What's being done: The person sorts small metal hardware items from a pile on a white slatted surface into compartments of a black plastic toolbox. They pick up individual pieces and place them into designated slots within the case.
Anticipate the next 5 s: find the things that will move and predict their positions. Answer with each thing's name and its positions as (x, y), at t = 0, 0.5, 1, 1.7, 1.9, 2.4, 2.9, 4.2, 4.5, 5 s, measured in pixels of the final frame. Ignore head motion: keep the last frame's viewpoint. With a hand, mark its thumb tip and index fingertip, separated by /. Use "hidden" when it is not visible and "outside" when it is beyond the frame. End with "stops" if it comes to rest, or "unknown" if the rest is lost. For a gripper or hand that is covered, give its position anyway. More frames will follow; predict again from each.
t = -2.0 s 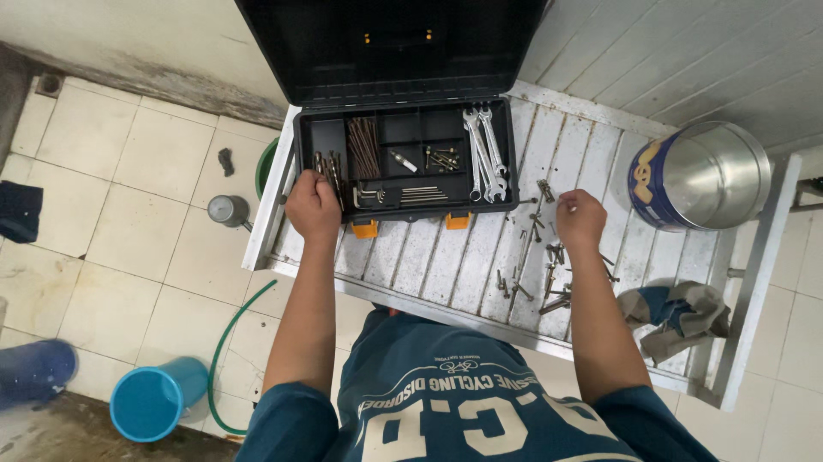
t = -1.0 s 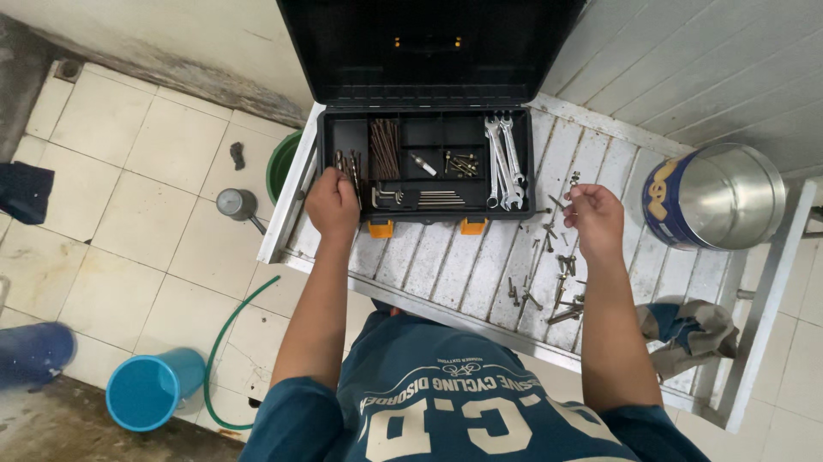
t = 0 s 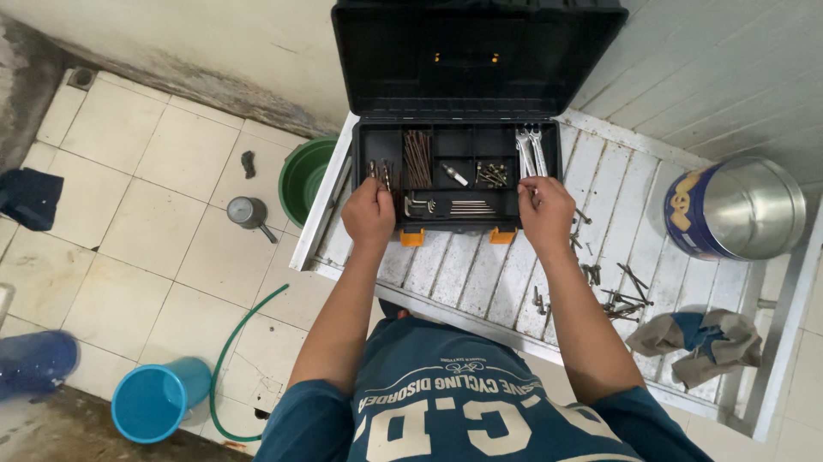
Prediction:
slim metal screw: (586, 216) (586, 216) (595, 202) (493, 179) hidden hidden hidden hidden hidden hidden
dark metal screw: (571, 223) (571, 223) (571, 223) (571, 223) (571, 223) (571, 223) (580, 224) (500, 184) hidden hidden
right hand: (524, 189)/(525, 185) (595, 226)/(600, 219) (597, 212)/(601, 210) (500, 185)/(503, 174) (511, 186)/(513, 178) (608, 210)/(608, 207) (589, 227)/(587, 218) (507, 193)/(510, 184) (509, 199)/(508, 183) (518, 216)/(520, 196)

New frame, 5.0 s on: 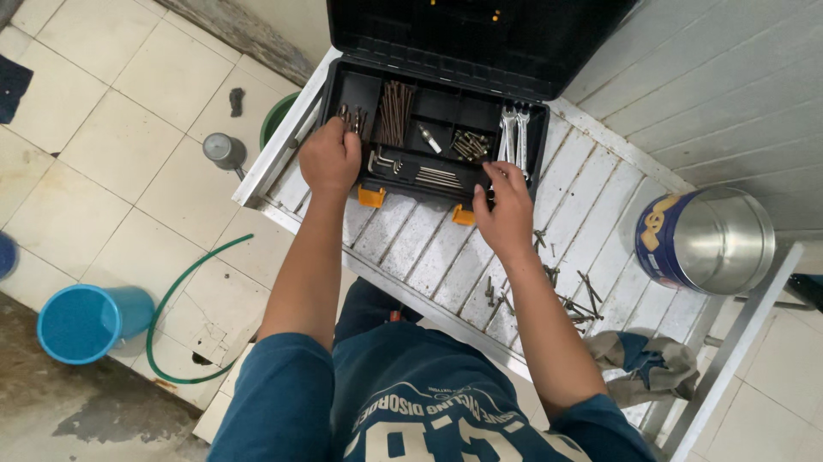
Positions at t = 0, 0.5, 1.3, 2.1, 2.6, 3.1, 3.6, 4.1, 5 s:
dark drill bit: (590, 286) (593, 282) (598, 276) (566, 215) (412, 180) (379, 156) hidden hidden hidden
left hand: (349, 131)/(343, 134) (360, 131)/(353, 139) (364, 130)/(361, 136) (341, 122)/(346, 124) (319, 128)/(333, 134) (319, 128)/(330, 136) (329, 135)/(339, 136) (345, 138)/(354, 138) (344, 132)/(349, 135)
right hand: (479, 186)/(486, 164) (609, 257)/(609, 250) (613, 294)/(617, 292) (560, 233)/(562, 227) (396, 166)/(402, 165) (356, 142)/(365, 144) (454, 175)/(458, 187) (592, 281)/(593, 282) (530, 262)/(534, 264)

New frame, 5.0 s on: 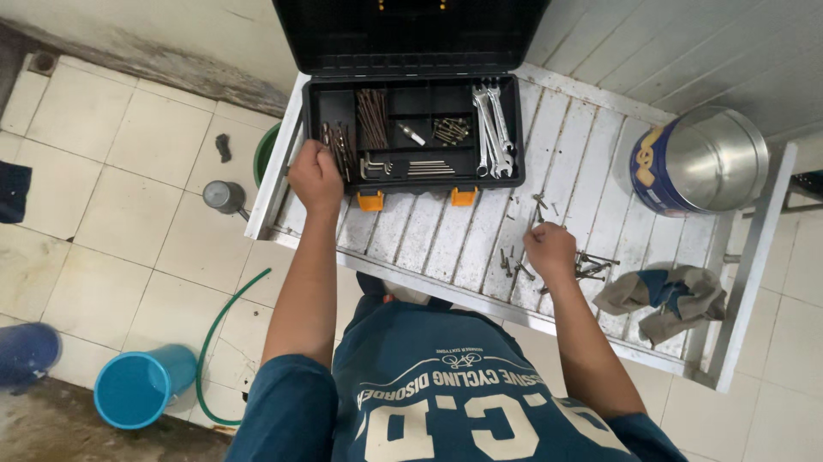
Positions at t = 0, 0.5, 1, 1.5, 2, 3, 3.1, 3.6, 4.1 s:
thin silver rod: hidden (504, 170) (398, 87) (403, 100) stops
short metal bolt: hidden hidden hidden hidden (548, 230) (560, 232) (562, 232) (487, 154) (439, 125)
right hand: (528, 233)/(533, 234) (501, 186)/(501, 182) (409, 93)/(408, 92) (416, 99)/(413, 100) (570, 185)/(568, 184) (559, 240)/(562, 228) (559, 240)/(564, 228) (485, 162)/(489, 154) (445, 128)/(441, 112)

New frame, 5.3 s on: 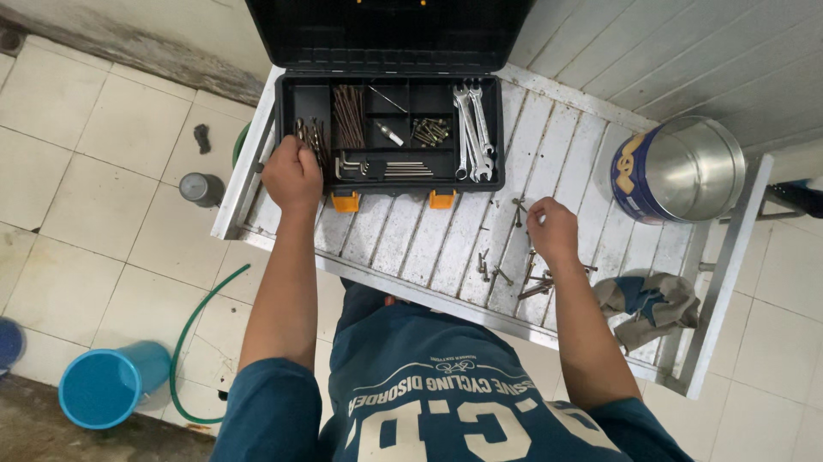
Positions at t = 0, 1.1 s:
right hand: (530, 215)/(533, 212) (464, 145)/(464, 145)

